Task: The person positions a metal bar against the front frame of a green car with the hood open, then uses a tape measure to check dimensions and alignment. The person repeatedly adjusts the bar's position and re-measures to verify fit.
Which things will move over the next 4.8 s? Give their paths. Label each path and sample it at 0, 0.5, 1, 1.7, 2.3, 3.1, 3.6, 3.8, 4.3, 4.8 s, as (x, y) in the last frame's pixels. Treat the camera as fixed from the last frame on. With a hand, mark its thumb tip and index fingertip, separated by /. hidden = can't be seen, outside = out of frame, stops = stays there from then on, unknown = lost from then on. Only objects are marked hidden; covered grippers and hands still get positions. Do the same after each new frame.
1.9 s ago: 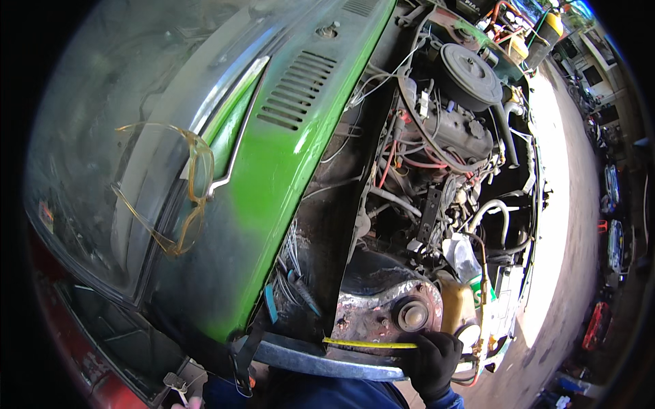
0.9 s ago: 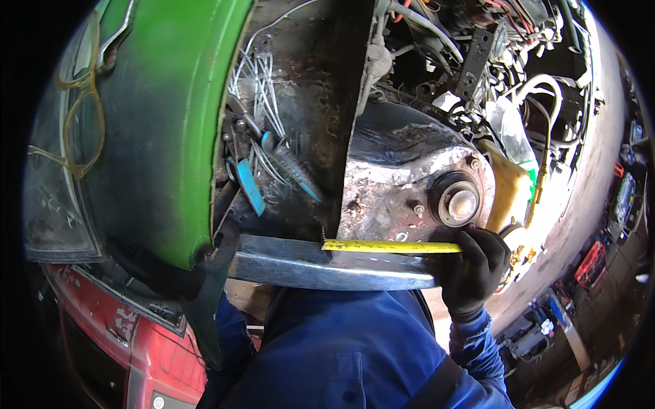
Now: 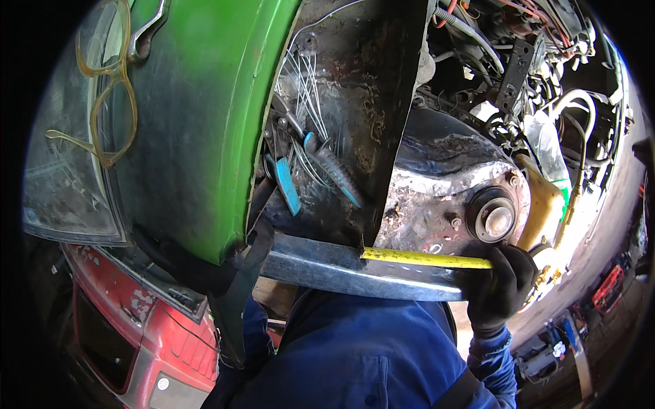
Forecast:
left hand: (244, 225)/(163, 231) (228, 235)/(161, 239) (241, 223)/(163, 238) (241, 225)/(167, 236) (248, 246)/(159, 234) (183, 243)/(138, 221) (166, 245)/(144, 218) (165, 245)/(144, 216) (166, 247)/(146, 215) (222, 218)/(238, 201)
right hand: (482, 265)/(492, 251) (482, 264)/(492, 251) (481, 265)/(492, 250) (482, 265)/(491, 251) (482, 265)/(493, 250) (476, 262)/(486, 251) (464, 263)/(484, 250) stops

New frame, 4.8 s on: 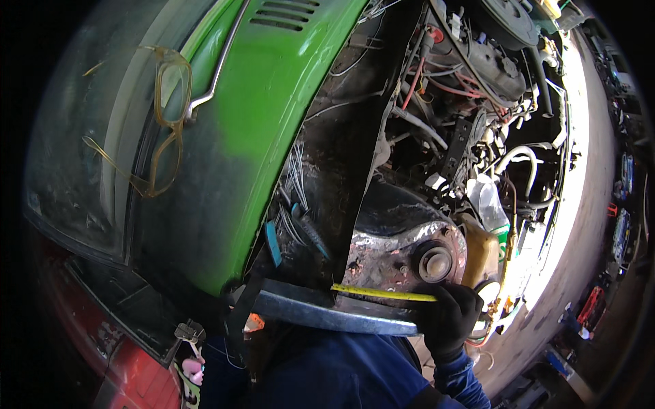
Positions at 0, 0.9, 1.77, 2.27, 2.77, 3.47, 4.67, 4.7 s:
left hand: (205, 267)/(221, 253) (164, 276)/(139, 258) (203, 282)/(168, 264) (235, 284)/(173, 263) (233, 281)/(170, 264) unknown
right hand: (418, 306)/(438, 287) (435, 304)/(444, 291) (436, 303)/(444, 290) (437, 303)/(444, 291) (436, 304)/(443, 291) (425, 306)/(432, 290) stops

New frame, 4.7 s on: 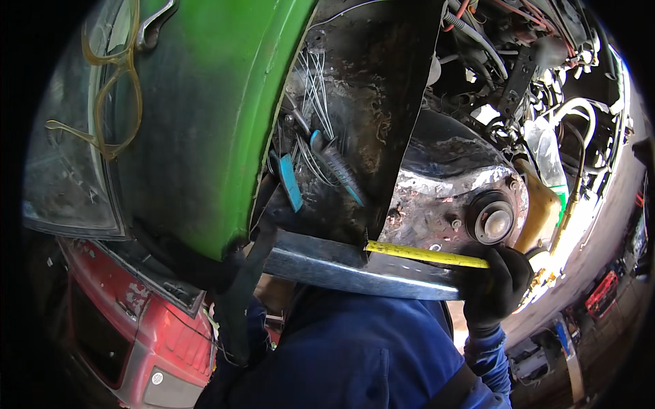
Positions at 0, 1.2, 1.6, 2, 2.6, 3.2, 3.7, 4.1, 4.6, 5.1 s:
yellow tape measure: (440, 258) (447, 255) (442, 255) (437, 250) (448, 251) (454, 251) stops
right hand: (474, 265)/(488, 252) (483, 263)/(494, 248) (484, 263)/(490, 250) (469, 260)/(482, 248) (475, 262)/(490, 247) (484, 261)/(495, 246) stops

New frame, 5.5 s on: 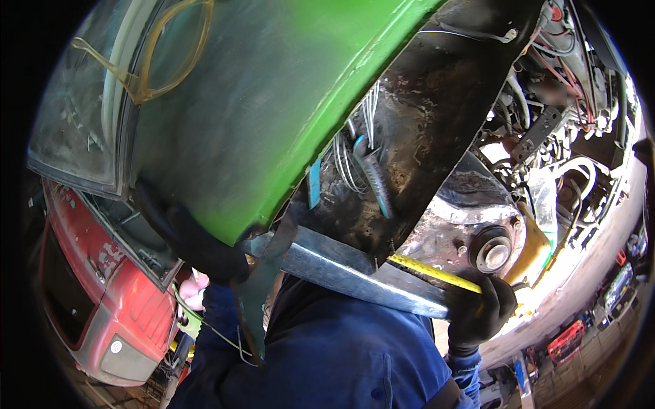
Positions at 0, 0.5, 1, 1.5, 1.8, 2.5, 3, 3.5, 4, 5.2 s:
yellow tape measure: (445, 277) (443, 276) (446, 276) (442, 273) (440, 265) (440, 242) (467, 258) (519, 263) (470, 120) (398, 98)
long silver metal bar: (358, 275) (358, 275) (358, 275) (358, 275) (358, 275) (358, 275) (358, 275) (358, 275) (358, 275) (328, 244)
left hand: (215, 223)/(156, 191) (192, 218)/(141, 185) (166, 210)/(139, 180) (166, 210)/(140, 178) (167, 203)/(143, 176) (204, 162)/(162, 151) (182, 217)/(155, 194) (225, 230)/(206, 212) (208, 188)/(184, 164) (197, 173)/(186, 163)
right hand: (472, 289)/(485, 278) (470, 290)/(484, 280) (473, 290)/(486, 278) (471, 289)/(484, 278) (470, 286)/(483, 274) (472, 276)/(483, 269) (488, 294)/(497, 288) (507, 290)/(511, 277) (507, 132)/(513, 123) outside

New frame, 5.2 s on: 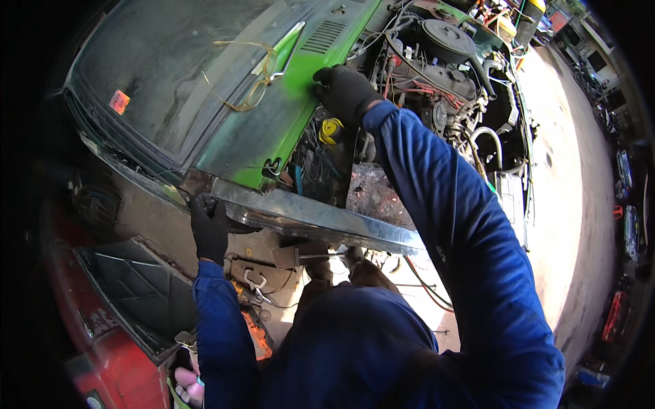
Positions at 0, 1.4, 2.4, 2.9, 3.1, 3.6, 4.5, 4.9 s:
long silver metal bar: (312, 217) (343, 237) (342, 238) (343, 245) (348, 246) (339, 233) (310, 215) (310, 215)
left hand: (220, 202)/(212, 196) (208, 214)/(201, 209) (204, 220)/(198, 210) (211, 225)/(202, 219) (213, 227)/(204, 218) (216, 217)/(209, 210) (268, 276)/(252, 267) (298, 317)/(288, 314)
right hand: (313, 86)/(316, 78) (433, 265)/(442, 268) (437, 265)/(439, 266) (448, 269)/(444, 266) (450, 268)/(445, 266) (445, 261)/(444, 261) (345, 141)/(346, 132) (335, 137)/(331, 122)

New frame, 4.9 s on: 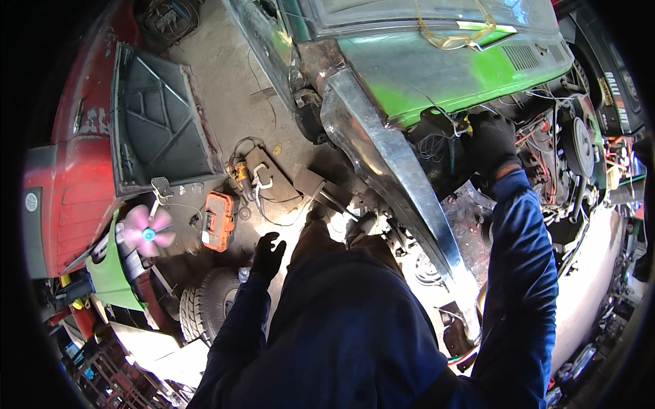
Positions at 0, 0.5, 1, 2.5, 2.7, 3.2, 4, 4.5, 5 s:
yellow tape measure: (468, 126) (483, 124) (454, 245) (460, 270) (464, 270) (465, 274) (471, 260) (473, 263) (475, 265)
left hand: (284, 244)/(276, 234) (269, 230)/(265, 218) (381, 218)/(396, 207) (385, 230)/(387, 207) (379, 228)/(383, 209) (390, 238)/(385, 211) (388, 236)/(394, 207) (384, 235)/(388, 207) (367, 235)/(372, 207)
right hand: (463, 134)/(469, 120) (477, 135)/(485, 112) (446, 261)/(456, 210) (426, 291)/(474, 242) (426, 290)/(474, 240) (423, 298)/(470, 252) (430, 281)/(481, 240) (431, 283)/(481, 238) (436, 291)/(479, 240)

